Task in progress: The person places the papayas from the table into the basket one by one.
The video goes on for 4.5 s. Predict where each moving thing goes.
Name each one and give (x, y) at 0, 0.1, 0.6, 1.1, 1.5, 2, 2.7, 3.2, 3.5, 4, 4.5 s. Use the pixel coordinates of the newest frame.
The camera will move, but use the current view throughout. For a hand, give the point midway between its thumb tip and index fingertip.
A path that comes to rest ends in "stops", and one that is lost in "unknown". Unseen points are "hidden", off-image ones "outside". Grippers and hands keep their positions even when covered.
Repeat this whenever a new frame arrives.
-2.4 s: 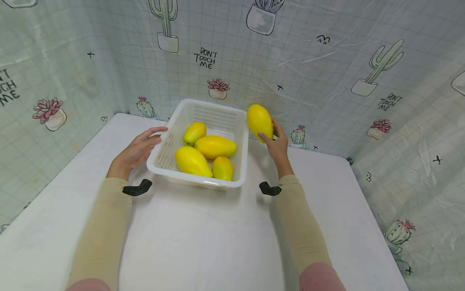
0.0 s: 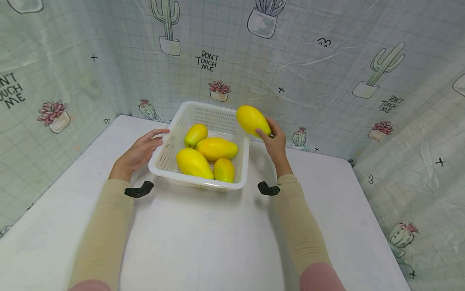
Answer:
large yellow papaya: (253, 121) (252, 120) (251, 120) (248, 120) (246, 119) (243, 120) (222, 131) stops

